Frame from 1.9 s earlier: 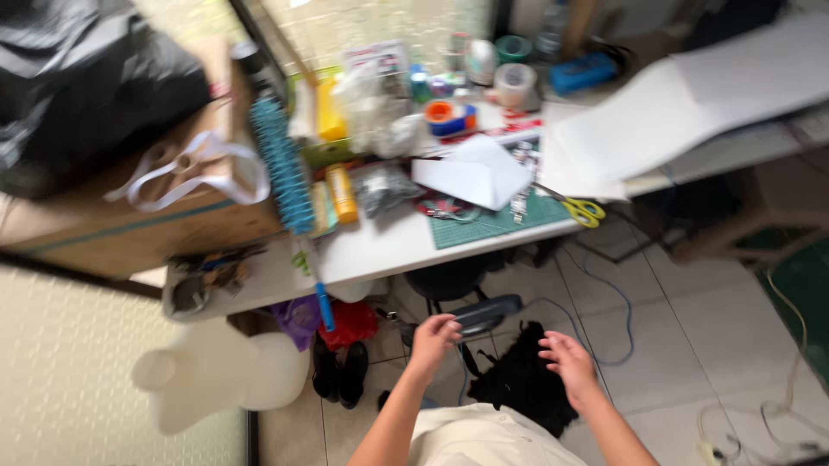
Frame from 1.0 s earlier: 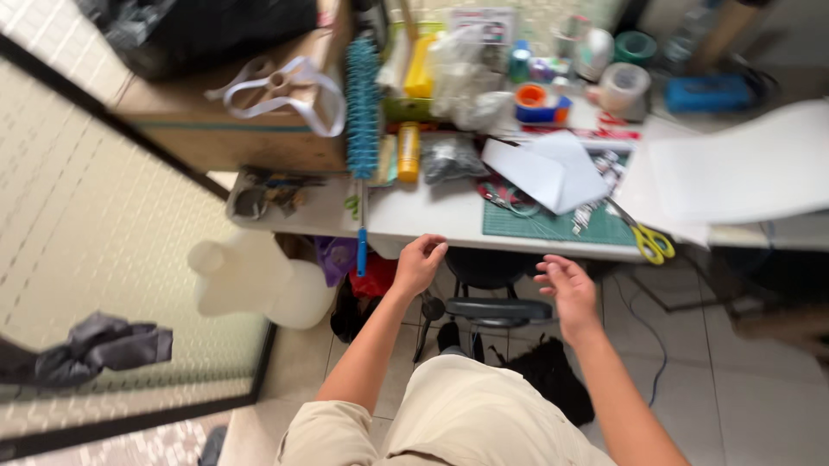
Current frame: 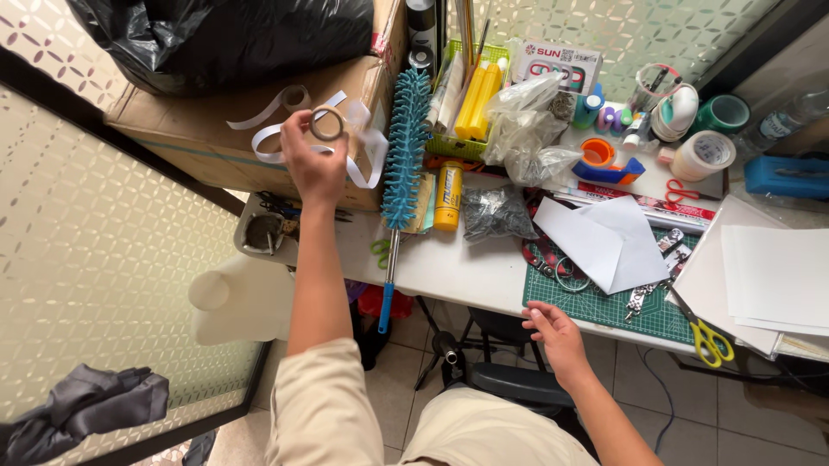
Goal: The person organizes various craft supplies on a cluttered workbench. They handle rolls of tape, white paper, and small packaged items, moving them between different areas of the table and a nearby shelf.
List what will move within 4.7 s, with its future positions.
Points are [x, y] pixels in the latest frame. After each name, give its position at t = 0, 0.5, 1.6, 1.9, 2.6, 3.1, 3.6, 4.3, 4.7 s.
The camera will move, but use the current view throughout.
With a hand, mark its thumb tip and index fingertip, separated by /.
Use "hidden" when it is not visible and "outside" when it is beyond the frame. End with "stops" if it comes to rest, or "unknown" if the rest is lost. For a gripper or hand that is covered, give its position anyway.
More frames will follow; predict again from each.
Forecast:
brown cardboard ribbon core: [326, 124] [505, 336] hidden hidden [477, 273] stops
brown cardboard ribbon core: [295, 98] [295, 98] [295, 98] [295, 98] [295, 98] [374, 137] [531, 348] [536, 355] hidden
long white ribbon strip: [350, 140] [391, 296] [587, 409] [612, 362] [550, 357] [516, 358] [551, 375] [567, 394] [550, 391]
short white ribbon strip: [256, 116] [256, 116] [256, 116] [256, 116] [256, 116] [338, 112] [599, 366] [588, 353] [631, 364]
left hand: [344, 134]/[310, 114] [516, 350]/[506, 307] [584, 397]/[591, 371] [593, 370]/[618, 368] [427, 183]/[421, 180] [373, 152]/[377, 145] [535, 352]/[540, 333] [545, 360]/[550, 352] [504, 304]/[506, 300]
right hand: [535, 311]/[527, 304] [515, 350]/[499, 332] [593, 382]/[582, 390] [628, 357]/[616, 358] [593, 324]/[581, 317] [545, 339]/[539, 331] [561, 334]/[553, 332] [574, 360]/[562, 333] [607, 373]/[580, 353]

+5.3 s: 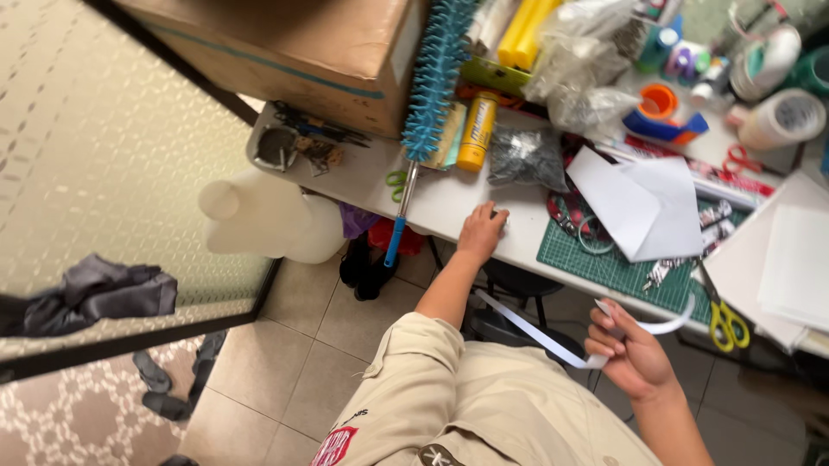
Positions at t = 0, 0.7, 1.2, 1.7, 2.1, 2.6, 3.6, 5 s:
brown cardboard ribbon core: [494, 214] [428, 323] outside outside outside outside outside outside
brown cardboard ribbon core: hidden [423, 334] outside outside outside outside outside hidden
long white ribbon strip: [538, 335] [525, 330] [495, 435] outside outside outside outside outside
short white ribbon strip: [667, 324] [572, 295] [463, 456] outside outside outside outside hidden
left hand: [505, 228]/[510, 207] [416, 314]/[419, 304] outside/[394, 458] outside outside outside outside outside
right hand: [614, 309]/[605, 308] [539, 311]/[526, 306] [434, 443]/[435, 444] outside outside outside outside outside

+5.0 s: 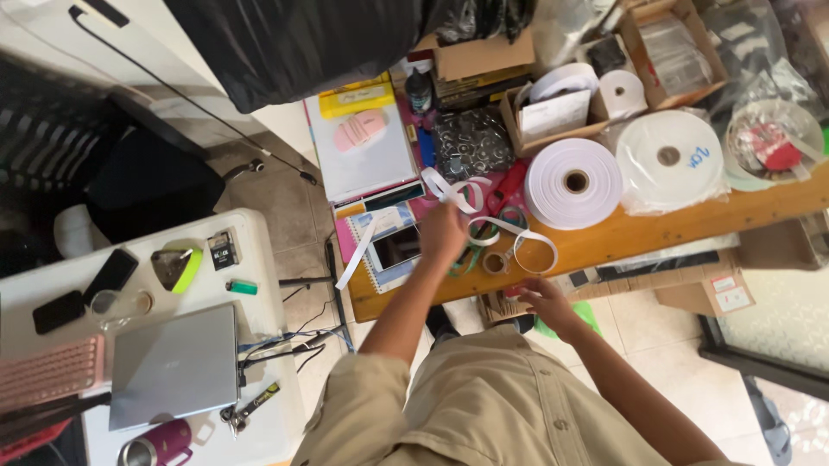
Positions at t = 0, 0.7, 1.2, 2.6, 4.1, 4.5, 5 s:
brown cardboard ribbon core: hidden hidden hidden hidden [624, 276] [604, 293] [552, 296]
curled white ribbon: [451, 192] [459, 195] [466, 192] [580, 246] [561, 285] [520, 298] [494, 223]
left hand: [472, 223]/[459, 207] [452, 209]/[448, 193] [466, 201]/[468, 184] [552, 267]/[545, 275] [582, 245]/[588, 255] [512, 214]/[520, 220] [437, 183]/[441, 178]
right hand: [522, 287]/[518, 280] [511, 258]/[504, 252] [507, 255]/[501, 249] [610, 240]/[601, 214] [615, 282]/[620, 273] [594, 293]/[602, 293] [566, 294]/[535, 277]

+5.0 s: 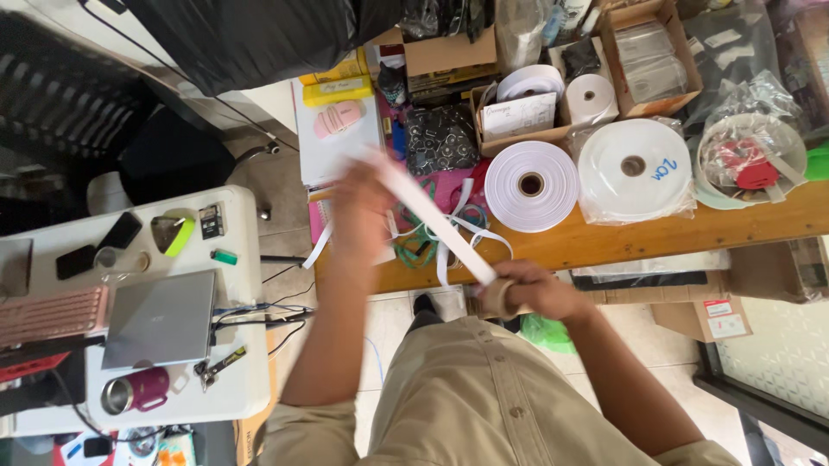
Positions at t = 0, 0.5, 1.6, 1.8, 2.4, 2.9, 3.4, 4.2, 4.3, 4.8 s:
brown cardboard ribbon core: [499, 298] [592, 248] [448, 222] [504, 259] [579, 232] [489, 183] [500, 173] [609, 289] [581, 281] [516, 285]
curled white ribbon: [434, 217] [429, 217] [424, 198] [411, 188] [393, 189] [468, 196] [470, 228] [392, 190] [398, 196] [441, 192]
left hand: [373, 173]/[380, 168] [278, 186]/[277, 191] [375, 180]/[385, 171] [310, 131]/[313, 120] [228, 164]/[228, 155] [468, 219]/[466, 153] [491, 187]/[496, 135] [330, 153]/[327, 140] [343, 155]/[345, 143] [427, 206]/[434, 196]
right hand: [512, 297]/[485, 277] [592, 247]/[588, 247] [421, 239]/[432, 228] [482, 268]/[500, 262] [565, 244]/[576, 233] [466, 199]/[467, 182] [492, 168]/[491, 151] [626, 278]/[623, 264] [594, 269]/[589, 258] [522, 270]/[516, 266]

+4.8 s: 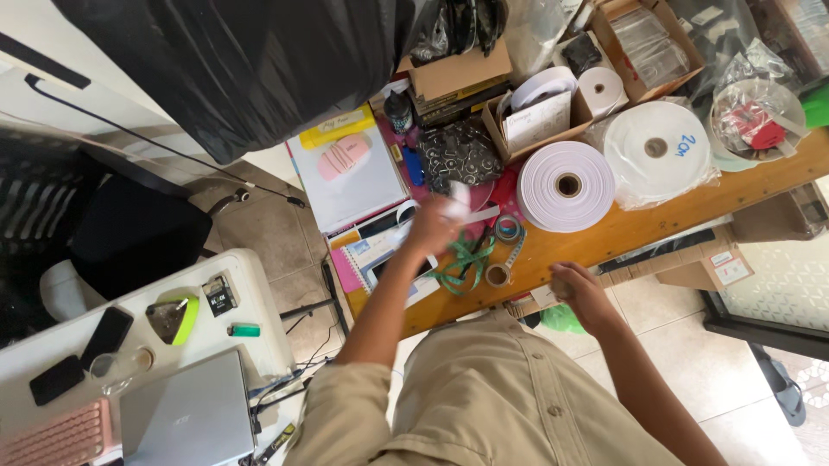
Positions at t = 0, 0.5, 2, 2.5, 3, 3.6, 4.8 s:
brown cardboard ribbon core: [497, 274] [497, 274] [494, 236] [550, 339] outside outside outside
brown cardboard ribbon core: [560, 283] [555, 271] [513, 239] [569, 354] outside outside outside
curled white ribbon: [462, 207] [429, 217] [406, 219] [406, 219] hidden hidden hidden
left hand: [456, 225]/[461, 213] [405, 184]/[399, 158] [516, 255]/[516, 223] [565, 370]/[576, 330] outside outside outside
right hand: [563, 268]/[553, 264] [566, 249]/[546, 266] [557, 282]/[553, 271] [596, 344]/[591, 341] outside outside outside

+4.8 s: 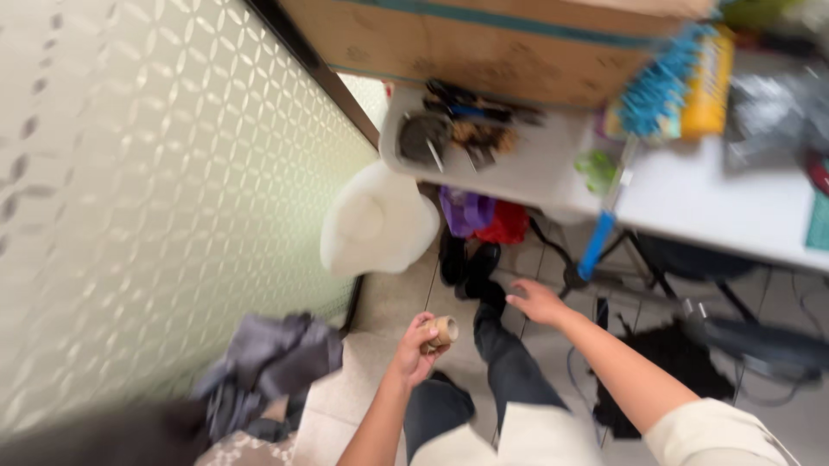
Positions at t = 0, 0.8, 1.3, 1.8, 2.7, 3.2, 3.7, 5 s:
left hand: [437, 327]/[435, 314] [458, 210]/[457, 209] [483, 270]/[510, 271] [631, 314]/[654, 302] outside outside outside outside
right hand: [503, 294]/[508, 278] [492, 241]/[495, 234] [460, 275]/[465, 251] [579, 371]/[586, 354] outside outside outside outside

